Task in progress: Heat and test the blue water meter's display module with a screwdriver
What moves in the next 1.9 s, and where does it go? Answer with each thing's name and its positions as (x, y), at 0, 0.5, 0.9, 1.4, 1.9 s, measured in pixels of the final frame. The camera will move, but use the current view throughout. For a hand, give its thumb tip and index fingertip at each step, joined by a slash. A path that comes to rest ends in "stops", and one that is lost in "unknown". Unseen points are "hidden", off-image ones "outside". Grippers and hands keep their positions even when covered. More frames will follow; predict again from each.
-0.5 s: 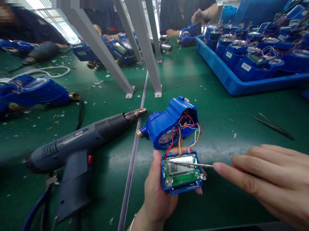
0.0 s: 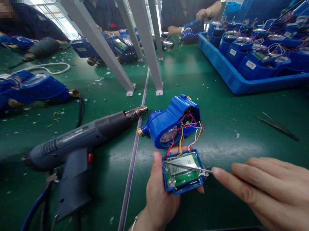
orange-handled screwdriver: (209, 171) (209, 159) (209, 159) (211, 173) hidden
left hand: (160, 153)/(191, 151) (168, 150)/(198, 157) (165, 149)/(196, 155) (160, 153)/(184, 151) (157, 151)/(192, 151)
right hand: (244, 183)/(217, 172) (240, 170)/(215, 159) (235, 165)/(213, 161) (244, 180)/(214, 172) unknown

